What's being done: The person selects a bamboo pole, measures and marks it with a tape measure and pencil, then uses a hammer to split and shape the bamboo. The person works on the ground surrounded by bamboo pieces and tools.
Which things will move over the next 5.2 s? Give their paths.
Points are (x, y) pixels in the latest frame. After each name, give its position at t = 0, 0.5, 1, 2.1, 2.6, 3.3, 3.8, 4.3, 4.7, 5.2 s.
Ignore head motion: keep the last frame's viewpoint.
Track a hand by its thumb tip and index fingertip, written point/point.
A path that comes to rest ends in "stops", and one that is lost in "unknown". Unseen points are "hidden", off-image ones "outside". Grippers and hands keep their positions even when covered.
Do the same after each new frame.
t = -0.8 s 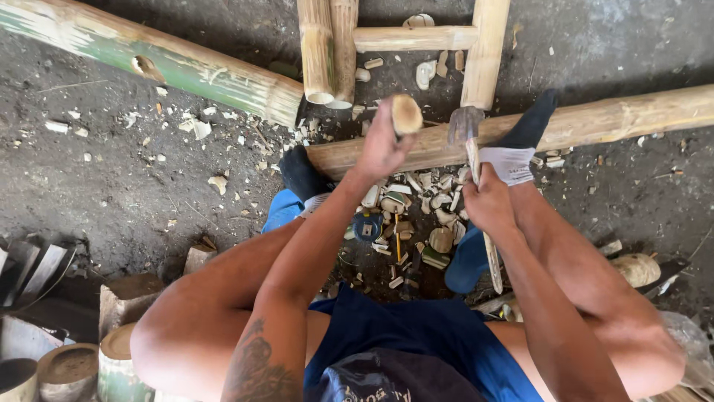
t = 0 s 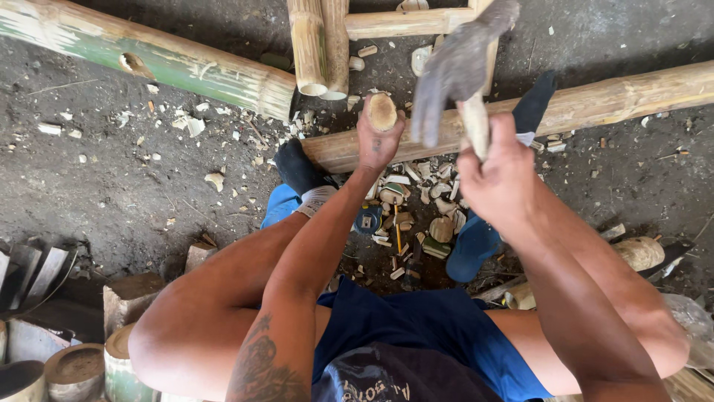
claw hammer with wooden handle: (473, 112) (502, 60) (460, 64) (456, 146) (429, 130) (449, 102) (422, 114) (421, 149) (446, 149) (441, 143)
chisel with wooden handle: (382, 118) (387, 126) (392, 129) (377, 112) (392, 130) (388, 126) (380, 132) (351, 127) (348, 117) (342, 122)
left hand: (401, 113)/(390, 103) (407, 125)/(398, 111) (410, 130)/(401, 113) (400, 107)/(391, 93) (413, 129)/(409, 110) (407, 132)/(402, 110) (398, 138)/(394, 127) (372, 128)/(361, 115) (359, 106)/(340, 93) (356, 107)/(348, 106)
right hand: (469, 149)/(476, 138) (480, 121)/(488, 98) (474, 122)/(479, 94) (459, 176)/(460, 168) (446, 157)/(455, 140) (464, 138)/(472, 118) (442, 149)/(447, 130) (432, 176)/(440, 161) (447, 171)/(448, 165) (443, 166)/(443, 159)

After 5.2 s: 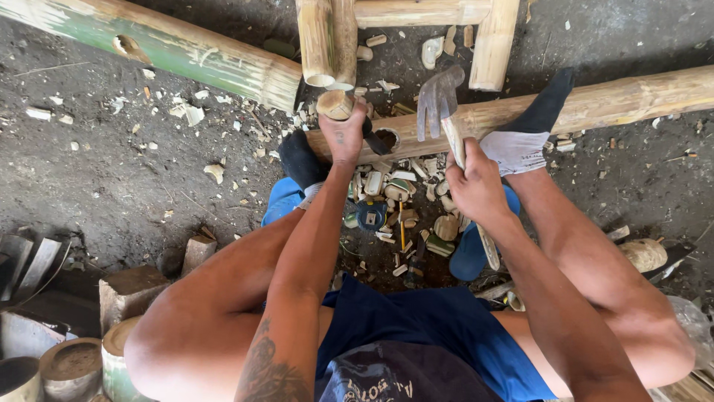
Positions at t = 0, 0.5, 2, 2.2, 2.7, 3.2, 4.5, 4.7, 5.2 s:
claw hammer with wooden handle: (454, 138) (387, 118) (474, 149) (470, 145) (477, 146) (478, 130) (428, 141) (454, 137) (452, 138)
chisel with wooden handle: (349, 117) (357, 127) (403, 125) (418, 143) (400, 104) (399, 112) (376, 110) (361, 108) (370, 108)
left hand: (363, 101)/(356, 100) (374, 108)/(360, 95) (435, 143)/(435, 117) (432, 159)/(430, 132) (427, 107)/(419, 87) (421, 112)/(415, 98) (390, 112)/(382, 96) (378, 96)/(367, 89) (392, 97)/(375, 83)
right hand: (455, 163)/(456, 155) (416, 133)/(412, 111) (471, 167)/(473, 159) (467, 171)/(469, 163) (471, 168)/(476, 165) (475, 157)/(481, 146) (442, 172)/(451, 154) (459, 163)/(469, 148) (448, 156)/(458, 140)

